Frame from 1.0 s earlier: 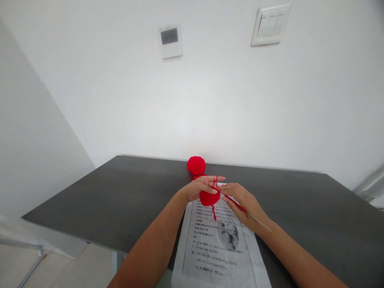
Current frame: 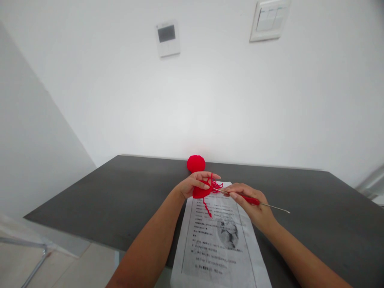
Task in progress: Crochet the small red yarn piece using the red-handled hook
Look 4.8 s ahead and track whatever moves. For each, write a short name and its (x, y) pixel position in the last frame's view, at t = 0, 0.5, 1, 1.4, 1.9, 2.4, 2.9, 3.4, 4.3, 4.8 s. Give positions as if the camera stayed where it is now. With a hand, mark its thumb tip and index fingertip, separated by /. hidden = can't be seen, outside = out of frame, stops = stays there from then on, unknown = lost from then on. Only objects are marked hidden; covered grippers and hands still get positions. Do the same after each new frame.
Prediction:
red-handled crochet hook: (253, 201) (248, 203) (250, 200) (251, 195) (256, 193) (253, 198) (249, 199) (244, 202) (241, 202) (243, 198)
small red crocheted piece: (202, 190) (209, 192) (217, 193) (216, 193) (215, 194) (215, 193) (215, 193) (221, 192) (222, 192) (215, 189)
left hand: (209, 190)/(218, 178) (217, 189)/(221, 174) (220, 188)/(222, 171) (220, 185)/(221, 172) (220, 186)/(222, 174) (220, 186)/(222, 172) (217, 186)/(224, 174) (226, 185)/(219, 167) (224, 184)/(220, 167) (216, 183)/(218, 168)
right hand: (231, 193)/(225, 194) (228, 193)/(224, 191) (229, 189)/(226, 189) (230, 187)/(228, 186) (233, 187)/(232, 189) (231, 188)/(229, 191) (229, 190)/(227, 192) (228, 192)/(225, 189) stops

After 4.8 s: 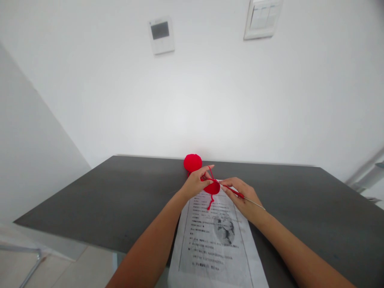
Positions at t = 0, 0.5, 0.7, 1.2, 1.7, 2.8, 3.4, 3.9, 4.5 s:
red-handled crochet hook: (239, 195) (241, 194) (244, 189) (242, 197) (247, 191) (236, 203) (241, 201) (243, 206) (245, 205)
small red crocheted piece: (212, 187) (209, 188) (210, 190) (214, 199) (214, 192) (219, 190) (211, 196) (206, 194) (200, 190)
left hand: (212, 182)/(214, 166) (212, 183)/(214, 171) (213, 185)/(215, 173) (217, 192)/(221, 178) (212, 175)/(214, 176) (224, 182)/(217, 166) (218, 191)/(223, 177) (213, 192)/(222, 176) (208, 188)/(216, 174)
right hand: (225, 188)/(220, 187) (225, 189)/(221, 190) (226, 186)/(222, 188) (223, 192)/(219, 190) (228, 185)/(223, 184) (223, 187)/(219, 183) (223, 191)/(218, 190) (224, 197)/(216, 194) (225, 196)/(218, 193)

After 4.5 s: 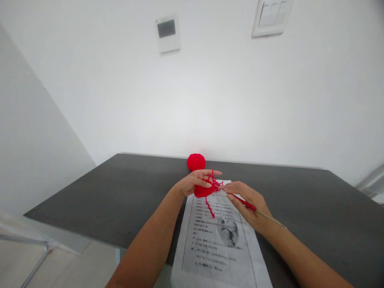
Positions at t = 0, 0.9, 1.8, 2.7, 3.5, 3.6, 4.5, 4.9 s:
red-handled crochet hook: (250, 206) (252, 201) (254, 194) (252, 194) (254, 193) (253, 193) (244, 200) (246, 201)
small red crocheted piece: (203, 190) (202, 188) (209, 193) (214, 192) (213, 194) (213, 194) (220, 193) (223, 192)
left hand: (211, 188)/(220, 174) (209, 186)/(219, 175) (217, 189)/(223, 176) (220, 184)/(222, 169) (220, 186)/(222, 172) (221, 186)/(221, 172) (225, 185)/(220, 164) (225, 182)/(221, 170)
right hand: (229, 196)/(222, 193) (230, 193)/(225, 192) (231, 187)/(227, 187) (230, 186)/(226, 185) (232, 186)/(227, 189) (231, 186)/(227, 190) (227, 190)/(222, 189) (230, 190)/(225, 189)

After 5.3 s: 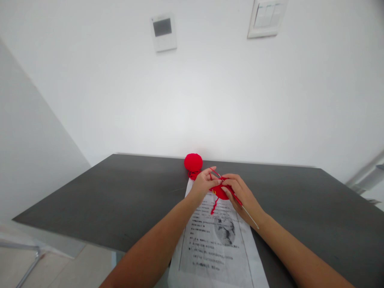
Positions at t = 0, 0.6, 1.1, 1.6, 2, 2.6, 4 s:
red-handled crochet hook: (238, 201) (239, 198) (242, 194) (245, 192) (246, 186) (243, 195) (249, 185)
small red crocheted piece: (221, 190) (216, 190) (211, 188) (210, 190) (210, 192) (211, 192) (218, 189)
left hand: (223, 180)/(217, 168) (219, 182)/(216, 164) (214, 182)/(216, 166) (214, 184)/(216, 171) (214, 185)/(216, 173) (218, 186)/(221, 175) (220, 183)/(222, 173)
right hand: (225, 188)/(220, 186) (225, 189)/(220, 188) (226, 188)/(221, 187) (226, 187)/(222, 188) (227, 183)/(226, 185) (225, 187)/(219, 188) (232, 178)/(228, 181)

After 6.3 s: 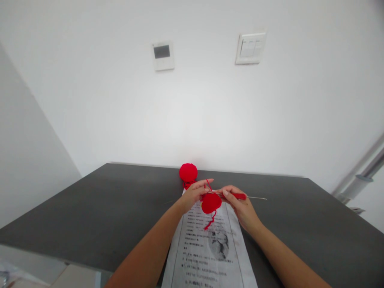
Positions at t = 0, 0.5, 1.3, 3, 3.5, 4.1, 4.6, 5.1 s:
red-handled crochet hook: (240, 196) (238, 201) (232, 209) (237, 213) (239, 211) (239, 210) (241, 203) (238, 208)
small red crocheted piece: (211, 202) (208, 202) (211, 199) (200, 198) (197, 199) (196, 200) (195, 200) (201, 203)
left hand: (211, 190)/(214, 181) (215, 198)/(215, 180) (219, 192)/(208, 172) (205, 197)/(212, 182) (203, 198)/(213, 185) (202, 199)/(212, 188) (202, 200)/(212, 190) (210, 203)/(217, 186)
right hand: (224, 191)/(219, 194) (220, 195)/(216, 196) (217, 197)/(213, 195) (219, 204)/(212, 200) (219, 203)/(215, 201) stops

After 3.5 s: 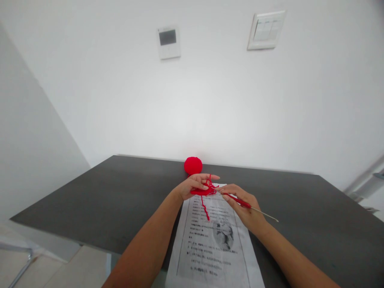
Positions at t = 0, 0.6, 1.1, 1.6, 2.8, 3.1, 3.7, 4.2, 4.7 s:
red-handled crochet hook: (245, 204) (245, 203) (247, 197) (244, 201) (249, 192) (247, 196) (241, 203) (241, 198) (238, 202)
small red crocheted piece: (202, 191) (201, 192) (200, 193) (206, 195) (209, 196) (209, 196) (217, 192) (217, 191) (215, 195)
left hand: (208, 191)/(218, 179) (207, 191)/(218, 181) (207, 192)/(217, 183) (215, 195)/(222, 180) (216, 189)/(217, 178) (217, 189)/(217, 178) (215, 189)/(217, 170) (217, 180)/(216, 175) (219, 186)/(214, 171)
right hand: (225, 196)/(220, 194) (225, 195)/(221, 195) (227, 193)/(222, 194) (224, 194)/(220, 194) (230, 187)/(227, 190) (227, 190)/(223, 192) (225, 192)/(221, 190) (225, 190)/(222, 188) (224, 194)/(217, 190)

